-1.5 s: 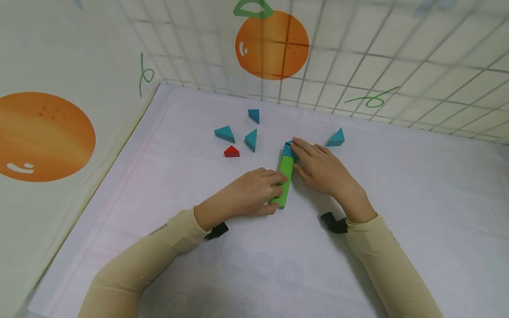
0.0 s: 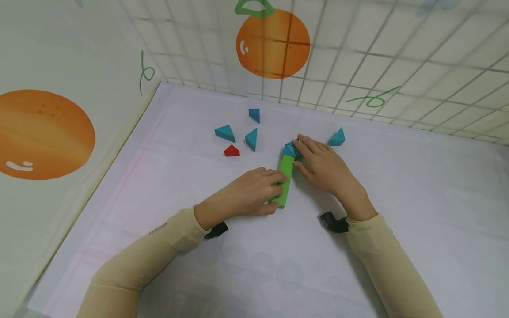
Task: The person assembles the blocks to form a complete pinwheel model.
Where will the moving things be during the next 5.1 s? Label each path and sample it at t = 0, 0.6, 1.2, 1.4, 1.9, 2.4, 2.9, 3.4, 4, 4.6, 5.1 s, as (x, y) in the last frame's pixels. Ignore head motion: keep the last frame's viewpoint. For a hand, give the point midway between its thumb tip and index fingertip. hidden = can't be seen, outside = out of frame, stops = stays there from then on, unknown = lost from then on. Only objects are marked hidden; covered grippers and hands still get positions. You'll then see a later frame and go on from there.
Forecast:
large teal triangular block: (338, 138) (338, 138) (338, 139) (338, 139) (336, 138) (330, 134) (323, 133) (319, 131) (315, 130) (313, 129) (306, 128)
right hand: (293, 152) (295, 152) (335, 145) (333, 146) (331, 146) (326, 144) (321, 142) (318, 141) (314, 141) (308, 141) unknown

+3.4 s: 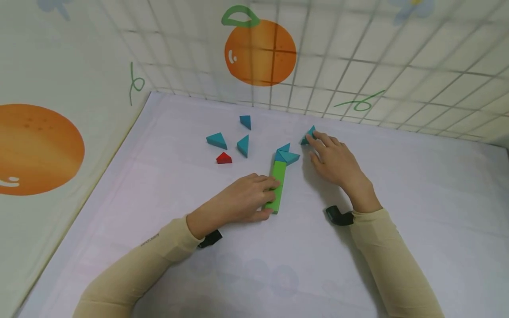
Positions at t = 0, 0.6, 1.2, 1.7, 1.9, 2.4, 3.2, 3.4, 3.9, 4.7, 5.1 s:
large teal triangular block: (309, 135) (305, 135) (302, 134) (296, 133) (293, 132) (288, 134) (283, 137) (282, 137) (282, 138) hidden hidden

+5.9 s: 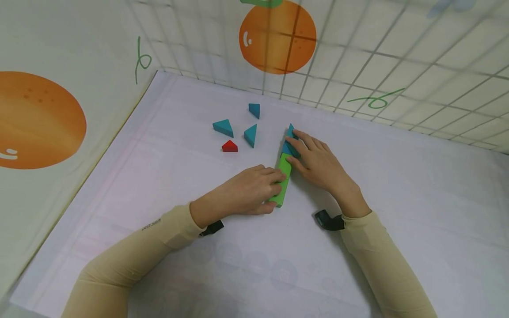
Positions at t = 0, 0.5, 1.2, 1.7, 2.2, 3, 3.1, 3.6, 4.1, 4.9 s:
small teal triangular block: (254, 110) (254, 110) (254, 110) (254, 110) (254, 110) (254, 110) (257, 114) (257, 114) (257, 116) (261, 120)
left hand: (274, 199) (274, 198) (274, 199) (275, 199) (277, 198) (256, 119) (260, 118) (260, 118) (259, 119) (263, 123)

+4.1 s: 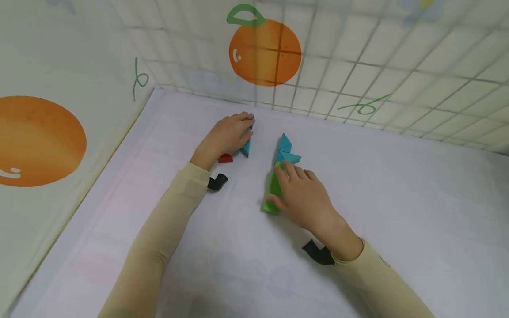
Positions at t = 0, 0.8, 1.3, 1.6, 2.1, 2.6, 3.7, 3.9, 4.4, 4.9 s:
small teal triangular block: (251, 125) (255, 129) (261, 137) (264, 140) (269, 143) (273, 145) stops
left hand: (252, 129) (256, 132) (261, 138) (262, 142) (265, 144) (268, 146) stops
right hand: (271, 183) (271, 194) stops

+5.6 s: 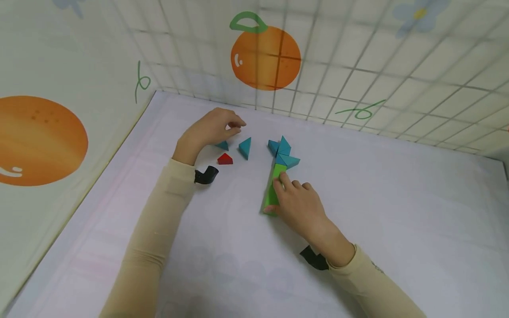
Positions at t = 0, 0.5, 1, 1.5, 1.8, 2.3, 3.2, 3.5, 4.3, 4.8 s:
large teal triangular block: (246, 148) (246, 146) (252, 145) (253, 145) (255, 146) (260, 147) (267, 148) stops
left hand: (241, 130) (247, 146) (249, 148) (248, 148) (251, 146) (256, 147) (262, 147) stops

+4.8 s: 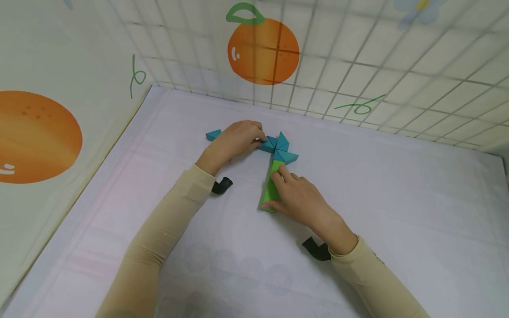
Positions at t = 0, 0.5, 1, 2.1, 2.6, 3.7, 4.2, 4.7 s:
left hand: (262, 145) (263, 145) (263, 144) (236, 147) (230, 154) (227, 155) stops

